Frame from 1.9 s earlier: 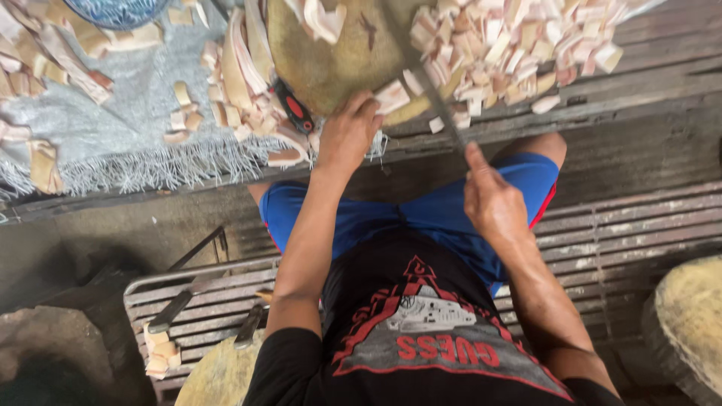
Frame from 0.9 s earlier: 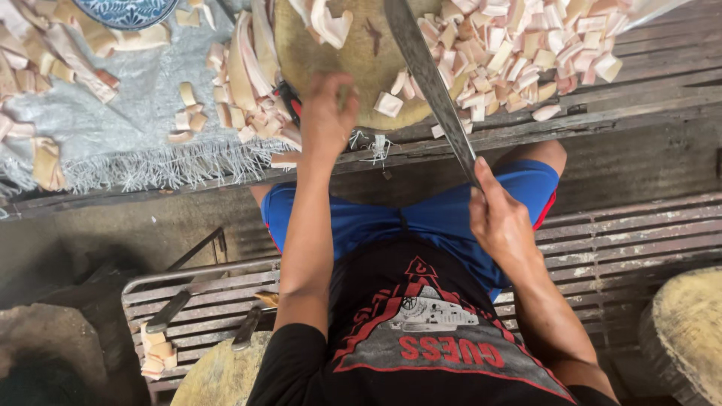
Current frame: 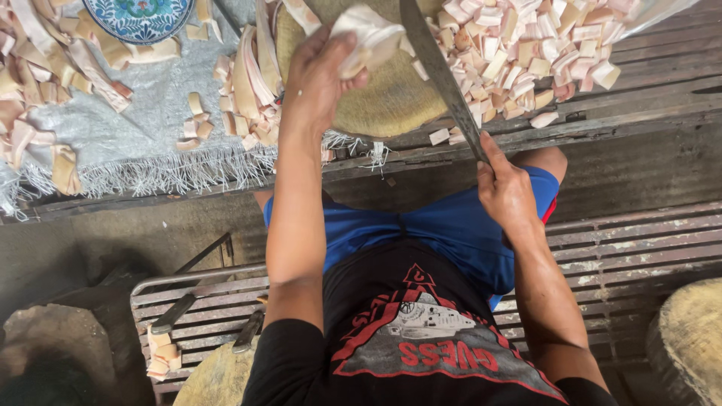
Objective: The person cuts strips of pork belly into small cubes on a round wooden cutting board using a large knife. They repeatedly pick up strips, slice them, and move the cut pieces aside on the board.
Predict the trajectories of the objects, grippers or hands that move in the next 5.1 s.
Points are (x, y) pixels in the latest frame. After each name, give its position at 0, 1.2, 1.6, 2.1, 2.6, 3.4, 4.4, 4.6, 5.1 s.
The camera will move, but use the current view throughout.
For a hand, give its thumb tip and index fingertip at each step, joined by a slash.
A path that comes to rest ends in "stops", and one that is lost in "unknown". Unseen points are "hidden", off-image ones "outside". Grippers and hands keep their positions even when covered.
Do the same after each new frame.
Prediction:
large knife: (446, 81) (495, 84) (461, 77) (450, 80) (461, 82) (410, 88) (399, 99) (455, 83) (406, 94)
wide pork belly strip: (367, 36) (374, 108) (370, 109) (368, 111) (363, 111) (363, 110) (374, 103) (373, 101) (370, 111)
left hand: (348, 39)/(357, 28) (339, 120)/(343, 117) (338, 123)/(337, 116) (341, 121)/(339, 115) (341, 119)/(343, 109) (349, 118)/(342, 108) (361, 104)/(355, 96) (362, 107)/(348, 98) (330, 92)/(330, 86)
right hand: (482, 162)/(485, 128) (501, 178)/(519, 146) (487, 175)/(498, 140) (478, 182)/(488, 149) (479, 181)/(492, 150) (459, 189)/(460, 155) (451, 195)/(450, 159) (472, 189)/(489, 162) (457, 195)/(460, 164)

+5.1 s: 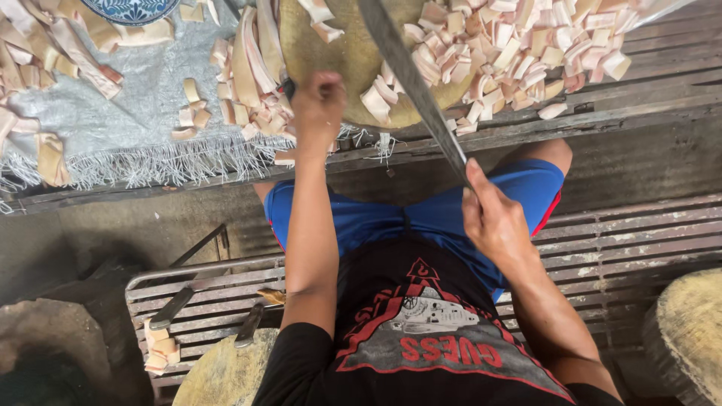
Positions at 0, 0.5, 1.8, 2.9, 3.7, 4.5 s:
large knife: (415, 88) (443, 47) (517, 66) (443, 83) (409, 104) (501, 15)
thin pork belly strip: (316, 9) outside (412, 84) (409, 87) (407, 85) hidden
small pork belly piece: (327, 33) (327, 33) (327, 33) (327, 33) (327, 33) outside
left hand: (335, 84)/(335, 79) (344, 9)/outside (379, 97)/(380, 86) (394, 86)/(391, 79) (354, 74)/(336, 48) (437, 2)/outside
right hand: (466, 192)/(470, 160) (488, 126)/(484, 90) (510, 159)/(529, 124) (482, 178)/(487, 140) (472, 200)/(473, 166) (518, 100)/(526, 63)

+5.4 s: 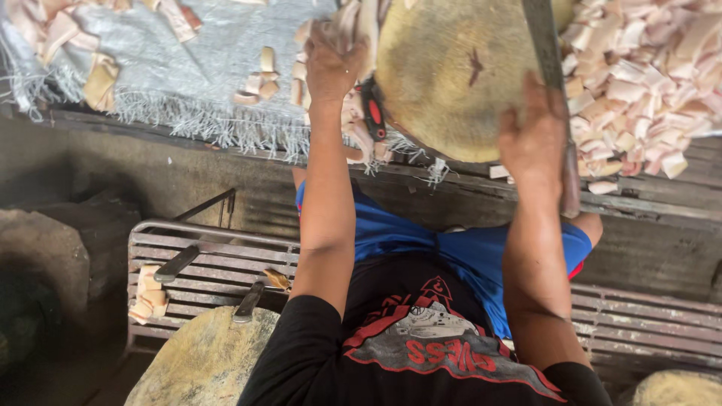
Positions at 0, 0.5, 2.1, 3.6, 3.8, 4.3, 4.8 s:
large knife: (551, 73) (572, 60) (572, 60) (572, 60) (572, 60) (621, 115) (638, 148)
bunch of pork belly strips: (359, 25) outside hidden (452, 52) (486, 72) stops
pale pork belly strip: hidden hidden outside (406, 1) (485, 25) (539, 134) (555, 139)
left hand: (368, 43)/(315, 17) (358, 26)/(357, 14) (403, 8)/outside (421, 21)/(402, 16) (474, 87)/(468, 63) (506, 144)/(521, 116) (511, 154)/(530, 127)
right hand: (506, 113)/(522, 74) (360, 18)/outside unknown

